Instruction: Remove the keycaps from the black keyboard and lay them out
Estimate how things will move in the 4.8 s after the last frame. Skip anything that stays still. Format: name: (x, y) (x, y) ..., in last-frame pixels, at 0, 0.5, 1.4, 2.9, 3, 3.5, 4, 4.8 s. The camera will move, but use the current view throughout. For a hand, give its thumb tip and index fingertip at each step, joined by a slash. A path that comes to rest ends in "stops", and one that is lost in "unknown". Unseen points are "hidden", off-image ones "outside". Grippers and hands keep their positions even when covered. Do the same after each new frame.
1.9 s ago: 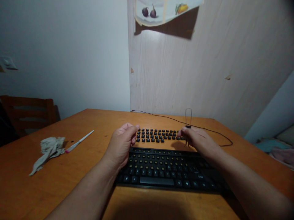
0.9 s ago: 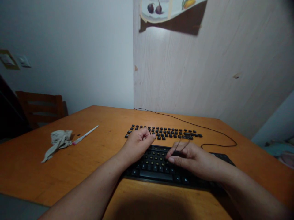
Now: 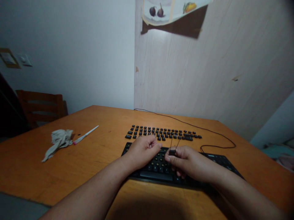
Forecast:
wire keycap puller: (173, 152) (175, 150) (185, 141) (175, 148) (174, 148) (181, 143) (185, 138) (176, 137)
black keycap: hidden hidden (171, 151) (162, 149) (162, 149) (169, 142) (177, 140) (169, 140)
left hand: (160, 145)/(153, 151) (162, 155)/(158, 158) (162, 158)/(163, 157) (162, 152)/(161, 144) (162, 152)/(161, 144) (161, 146)/(159, 141) (155, 144)/(158, 141) (155, 145)/(159, 143)
right hand: (166, 158)/(172, 166) (166, 155)/(170, 159) (175, 143)/(179, 147) (168, 152)/(166, 146) (169, 153)/(165, 147) (173, 145)/(171, 142) (178, 142)/(178, 141) (171, 142)/(171, 140)

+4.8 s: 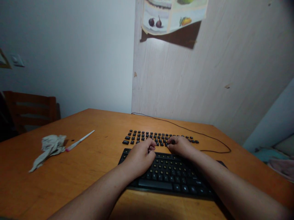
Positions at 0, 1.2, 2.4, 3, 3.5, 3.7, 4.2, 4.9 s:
wire keycap puller: (174, 142) (187, 148) (179, 162) (182, 156) (181, 158) (178, 162) stops
left hand: (154, 151)/(158, 149) (155, 153)/(158, 152) (155, 154)/(158, 153) (161, 164)/(164, 162) (160, 166)/(164, 165) stops
right hand: (170, 147)/(169, 146) (181, 149)/(178, 153) (173, 165)/(174, 174) (174, 161)/(177, 163) (172, 161)/(177, 165) (170, 165)/(174, 168) (172, 164)/(173, 165) (171, 164)/(172, 168)

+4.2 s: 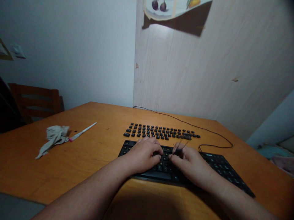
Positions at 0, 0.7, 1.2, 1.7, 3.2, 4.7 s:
wire keycap puller: (179, 153) (179, 153) (181, 152) (190, 144) (177, 155) (178, 140)
black keycap: hidden hidden hidden (176, 154) (164, 149) (171, 138)
left hand: (160, 157)/(163, 157) (160, 157)/(164, 157) (159, 157)/(164, 157) (159, 158)/(163, 156) (164, 153)/(163, 147) (154, 133)/(152, 132)
right hand: (171, 156)/(172, 157) (170, 156)/(172, 160) (174, 157)/(177, 160) (179, 147)/(184, 151) (170, 154)/(167, 151) (175, 141)/(173, 140)

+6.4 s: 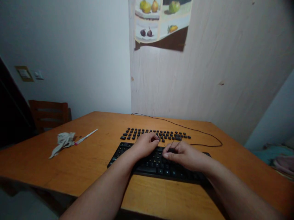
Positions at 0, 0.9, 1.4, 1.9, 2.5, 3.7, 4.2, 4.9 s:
wire keycap puller: (172, 150) (168, 150) (170, 149) (172, 150) (177, 141) (173, 150) (181, 140) (168, 135)
left hand: (159, 141)/(159, 143) (160, 149)/(161, 149) (163, 155)/(163, 150) (162, 157)/(163, 150) (166, 151)/(168, 147) (164, 148)/(163, 137) (160, 141)/(159, 137) (164, 137)/(165, 137)
right hand: (165, 156)/(165, 158) (160, 155)/(164, 160) (166, 154)/(168, 155) (166, 152)/(168, 153) (168, 141)/(173, 144) (168, 149)/(165, 147) (174, 140)/(172, 140) (168, 131)/(166, 136)

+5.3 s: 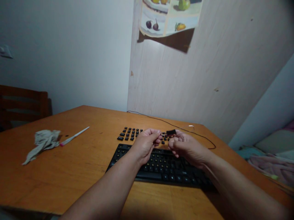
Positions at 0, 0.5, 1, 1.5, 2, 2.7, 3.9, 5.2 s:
wire keycap puller: (171, 132) (161, 125) (161, 125) (160, 125) (161, 125) (162, 126) (182, 152) (180, 153)
left hand: (162, 132)/(160, 135) (152, 127)/(151, 129) (152, 127)/(151, 129) (151, 127)/(151, 129) (151, 127)/(151, 129) (153, 128)/(153, 130) (167, 139)/(165, 144) (167, 161)/(171, 162)
right hand: (170, 143)/(169, 138) (171, 144)/(175, 146) (171, 144)/(175, 147) (174, 148)/(174, 145) (170, 146)/(170, 144) (171, 137)/(170, 136) (178, 155)/(177, 155) (175, 158)/(175, 162)

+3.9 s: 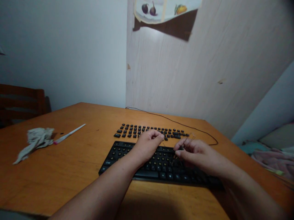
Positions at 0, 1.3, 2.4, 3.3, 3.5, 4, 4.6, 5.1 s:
left hand: (165, 136)/(163, 141) (165, 159)/(169, 159) (163, 164)/(171, 163) (164, 164)/(171, 164) (163, 164)/(171, 165) (164, 164)/(172, 162) (163, 158)/(169, 160) (164, 158)/(168, 160)
right hand: (176, 152)/(176, 152) (173, 156)/(173, 160) (173, 154)/(173, 158) (173, 158)/(173, 161) (172, 156)/(174, 160) (177, 159)/(175, 160) (174, 155)/(173, 156) (174, 157)/(169, 155)

